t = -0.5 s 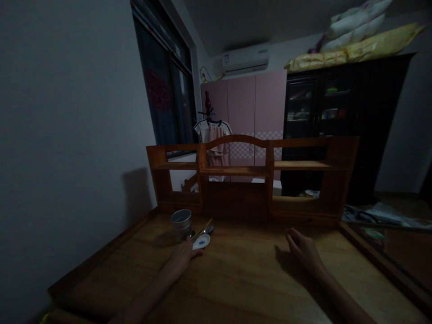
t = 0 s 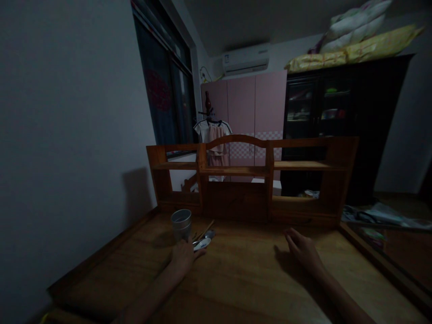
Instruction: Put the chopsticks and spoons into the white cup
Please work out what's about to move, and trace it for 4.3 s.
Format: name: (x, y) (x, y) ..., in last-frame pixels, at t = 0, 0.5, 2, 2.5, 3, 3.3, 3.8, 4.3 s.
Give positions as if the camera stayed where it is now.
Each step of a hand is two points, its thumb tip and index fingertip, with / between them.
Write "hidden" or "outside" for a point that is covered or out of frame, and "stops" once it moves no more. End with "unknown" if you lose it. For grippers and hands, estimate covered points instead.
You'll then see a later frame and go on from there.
white cup: (182, 225) (182, 225) (195, 204) (266, 222) (276, 227) stops
wooden chopsticks: (203, 233) (203, 235) (192, 249) stops
right hand: (287, 236)/(284, 236) (287, 237)/(283, 237) (286, 237)/(282, 238) (299, 229)/(295, 229) (294, 231)/(289, 229) stops

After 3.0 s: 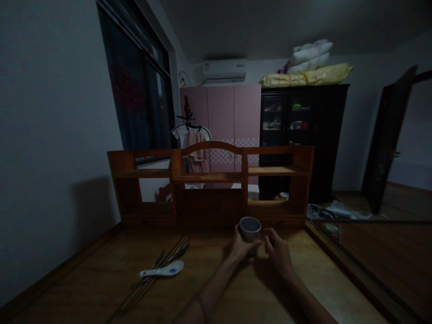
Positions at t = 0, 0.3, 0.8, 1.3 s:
left hand: (262, 243)/(245, 224) (261, 247)/(242, 224) (183, 236)/(181, 237) (158, 258)/(158, 264)

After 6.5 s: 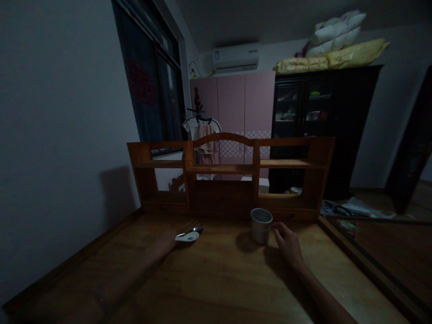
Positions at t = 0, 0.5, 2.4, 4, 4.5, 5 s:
white ceramic spoon: hidden (174, 213) (183, 209) (191, 223) (211, 247) (214, 254)
wooden chopsticks: hidden (179, 220) (184, 227) (197, 224) (217, 242) (219, 247)
right hand: (275, 229)/(272, 229) (275, 229)/(271, 229) (276, 229)/(271, 228) (276, 229)/(271, 228) (275, 229)/(271, 228) (265, 234)/(267, 220)

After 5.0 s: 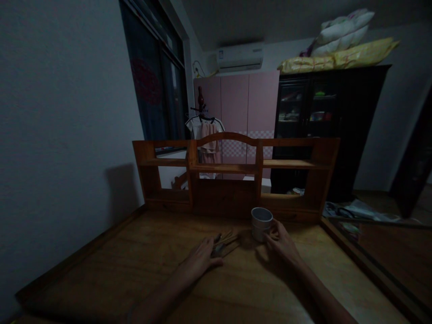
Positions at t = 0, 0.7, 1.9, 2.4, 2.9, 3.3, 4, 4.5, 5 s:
wooden chopsticks: (221, 245) (218, 246) (211, 252) (210, 252) (211, 251) (210, 251) (210, 251) (211, 248) (208, 254)
left hand: (223, 261)/(218, 238) (218, 268)/(210, 247) (197, 265)/(201, 262) (194, 260)/(197, 258) (196, 273)/(199, 269) (191, 279)/(194, 274) (193, 263)/(196, 254) (192, 261)/(200, 255) (202, 249)/(203, 255)
right hand: (268, 234)/(269, 220) (265, 232)/(273, 216) (282, 222)/(283, 215) stops

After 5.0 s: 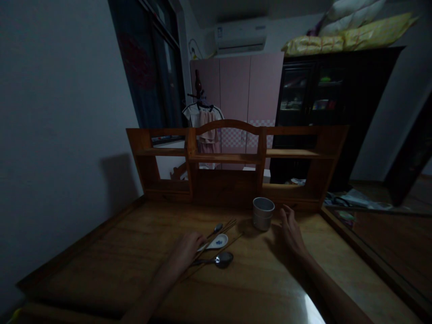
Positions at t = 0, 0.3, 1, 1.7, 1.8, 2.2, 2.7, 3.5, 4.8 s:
wooden chopsticks: (210, 243) (212, 247) (214, 247) (213, 240) (215, 239) (222, 233) (246, 248) (255, 251) (251, 245)
left hand: (204, 238)/(205, 244) (209, 236)/(208, 238) (214, 238)/(216, 236) (216, 238)/(216, 232) unknown
right hand: (284, 212)/(284, 206) (284, 212)/(284, 205) (285, 212)/(283, 206) (285, 212)/(284, 206) (285, 212)/(284, 206) (288, 209)/(288, 201) (250, 240)/(244, 230) (255, 241)/(257, 243) (254, 232)/(255, 236)

